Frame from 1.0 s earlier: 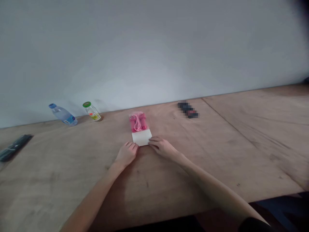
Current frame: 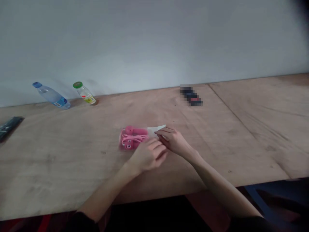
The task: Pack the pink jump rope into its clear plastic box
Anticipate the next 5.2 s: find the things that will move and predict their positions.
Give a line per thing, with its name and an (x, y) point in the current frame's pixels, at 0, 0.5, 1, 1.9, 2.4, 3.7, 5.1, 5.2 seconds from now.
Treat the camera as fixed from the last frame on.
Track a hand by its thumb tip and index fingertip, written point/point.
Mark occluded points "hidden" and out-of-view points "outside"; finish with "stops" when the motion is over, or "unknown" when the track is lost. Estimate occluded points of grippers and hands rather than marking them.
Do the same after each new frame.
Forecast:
pink jump rope: (134, 138) (138, 138) (117, 136) (126, 139) (129, 139) (130, 139) (144, 138) (150, 138)
clear plastic box with card flap: (138, 137) (140, 137) (126, 139) (126, 140) (127, 140) (127, 140) stops
left hand: (166, 153)/(165, 150) (148, 148)/(146, 126) (137, 150)/(140, 131) (135, 148)/(129, 130) (137, 148)/(128, 130) (134, 151)/(127, 130) (132, 147)/(126, 128) (131, 145)/(125, 127)
right hand: (159, 136)/(153, 135) (150, 145)/(143, 130) (136, 149)/(135, 144) (136, 144)/(136, 143) (138, 148)/(136, 138) (137, 151)/(130, 138) (149, 150)/(143, 140) (156, 149)/(150, 140)

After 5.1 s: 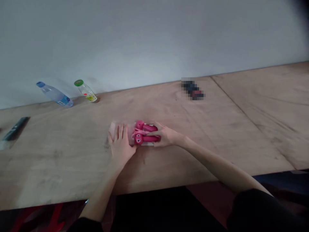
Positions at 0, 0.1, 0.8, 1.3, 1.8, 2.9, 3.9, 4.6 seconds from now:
pink jump rope: (145, 133) (151, 133) (150, 127) (144, 126) (145, 126) (146, 127) stops
clear plastic box with card flap: (128, 134) (129, 133) (97, 120) stops
left hand: (134, 141)/(127, 124) (132, 140)/(127, 123) (120, 125)/(121, 119) (137, 128)/(135, 122) (138, 130)/(135, 122) (138, 131)/(135, 122) (143, 122)/(150, 121) (143, 122)/(144, 124)
right hand: (150, 145)/(144, 135) (157, 144)/(151, 135) (151, 138)/(148, 126) (150, 127)/(149, 120) (147, 118)/(150, 116) (153, 124)/(151, 118) (150, 127)/(149, 118) (149, 127)/(149, 117)

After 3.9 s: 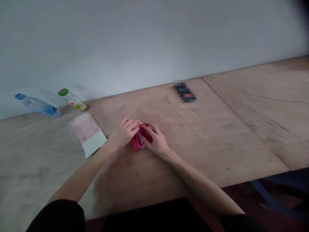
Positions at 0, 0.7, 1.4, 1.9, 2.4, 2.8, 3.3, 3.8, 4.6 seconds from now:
thin white twist tie: hidden hidden hidden hidden hidden (146, 130) (170, 113) (164, 122) (172, 121)
left hand: (135, 131)/(142, 129) (135, 131)/(136, 132) (133, 131)/(133, 131) (145, 149)/(146, 136) (147, 151)/(147, 140) (147, 145)/(147, 140) (145, 147)/(148, 141) (137, 144)/(138, 140) (135, 148)/(137, 141)
right hand: (142, 136)/(140, 126) (141, 136)/(140, 125) (145, 132)/(146, 123) (148, 133)/(144, 127) (143, 131)/(140, 130) (148, 128)/(145, 129) (174, 115)/(175, 114) (159, 125)/(157, 122) (139, 146)/(137, 141)

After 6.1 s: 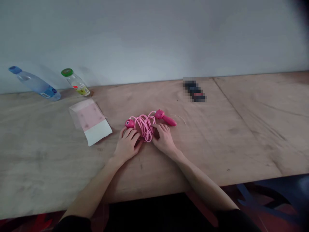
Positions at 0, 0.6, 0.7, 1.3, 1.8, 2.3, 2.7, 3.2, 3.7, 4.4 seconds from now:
left hand: (141, 140)/(142, 135) (141, 139)/(140, 138) (141, 139)/(142, 135) (141, 140)/(144, 133) (140, 140)/(143, 134) (128, 131)/(129, 123) (132, 134)/(129, 121) (132, 138)/(132, 122) (135, 137)/(132, 121) (135, 136)/(130, 120)
right hand: (151, 134)/(149, 126) (155, 132)/(152, 124) (153, 133)/(151, 124) (150, 132)/(149, 122) (152, 132)/(150, 122) (168, 119)/(168, 114) (159, 124)/(159, 119) (156, 122)/(158, 116) (157, 123)/(158, 116) (188, 118)/(190, 119)

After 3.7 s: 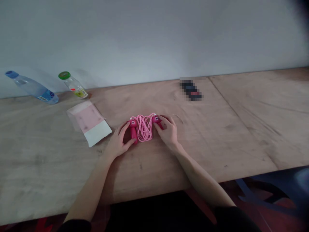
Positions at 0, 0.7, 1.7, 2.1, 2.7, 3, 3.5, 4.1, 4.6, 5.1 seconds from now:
pink jump rope: (144, 128) (145, 127) (145, 126) (144, 124) (143, 123) (143, 124) (144, 121) (145, 126) (148, 129) (147, 129)
thin white twist tie: (179, 117) (179, 117) (180, 115) (171, 124) (163, 125) (161, 129) (154, 137) (153, 129) (154, 127) (151, 127)
left hand: (134, 138)/(130, 121) (134, 136)/(128, 121) (140, 140)/(140, 130) (149, 138)/(147, 127) (142, 138)/(144, 130) (141, 137)/(144, 129) (139, 129)/(143, 126) (145, 137)/(148, 131) (143, 138)/(141, 129) (139, 131)/(142, 130)
right hand: (155, 122)/(155, 116) (186, 117)/(188, 118) (190, 115)/(187, 115) (178, 119)/(173, 119) (176, 122)/(171, 122) (171, 126)/(166, 127) (163, 132)/(159, 134) (156, 129)/(151, 129) stops

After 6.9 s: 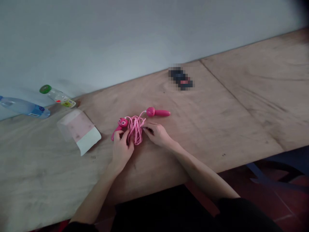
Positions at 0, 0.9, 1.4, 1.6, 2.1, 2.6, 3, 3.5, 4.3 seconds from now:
thin white twist tie: (141, 127) (142, 127) (139, 127) (138, 128) (134, 130) (136, 130) (132, 131) (134, 130) (136, 130)
left hand: (131, 136)/(131, 129) (128, 136)/(129, 133) (141, 138)/(138, 130) (142, 139)/(139, 130) (141, 141)/(142, 130) (138, 143)/(139, 132) (139, 142)/(140, 132) (141, 143)/(141, 132) (131, 131)/(133, 130)
right hand: (145, 129)/(139, 128) (144, 127)/(142, 129) (142, 128)/(139, 128) (141, 129)/(138, 128) (140, 130)/(138, 131) (141, 130)/(138, 127) (141, 131)/(138, 131) (138, 130)/(137, 129) (138, 130)/(135, 130)

